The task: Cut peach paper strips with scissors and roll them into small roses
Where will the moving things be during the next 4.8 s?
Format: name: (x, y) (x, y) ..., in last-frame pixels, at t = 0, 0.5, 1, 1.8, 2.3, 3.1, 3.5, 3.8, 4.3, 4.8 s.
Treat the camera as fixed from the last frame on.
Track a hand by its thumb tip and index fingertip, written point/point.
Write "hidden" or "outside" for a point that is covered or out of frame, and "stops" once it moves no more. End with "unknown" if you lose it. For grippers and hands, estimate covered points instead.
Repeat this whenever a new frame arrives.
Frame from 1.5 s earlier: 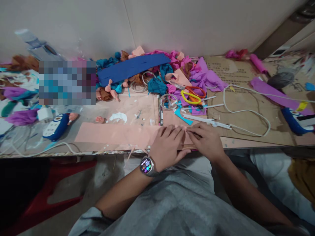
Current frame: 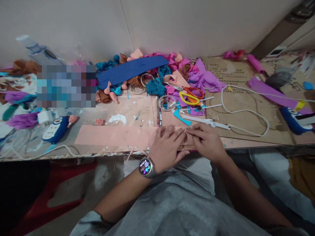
long peach paper strip: (134, 137) (134, 137) (135, 137) (135, 137) (135, 137) (135, 138) (132, 136) (122, 134) (123, 133) (123, 132)
left hand: (190, 152)/(187, 133) (190, 152)/(186, 132) (193, 153)/(190, 131) (191, 150)/(185, 129) (189, 149)/(185, 129) (186, 144)/(182, 124) (184, 134)/(184, 127) (183, 126)/(182, 126) (187, 125)/(184, 126) (187, 126)/(183, 129)
right hand: (194, 134)/(184, 131) (197, 134)/(188, 136) (196, 133)/(188, 136) (195, 135)/(185, 132) (196, 133)/(189, 135) (187, 132)/(186, 132) (187, 133)/(185, 132) (188, 132)/(187, 127) (189, 130)/(187, 128) (185, 133)/(185, 130)

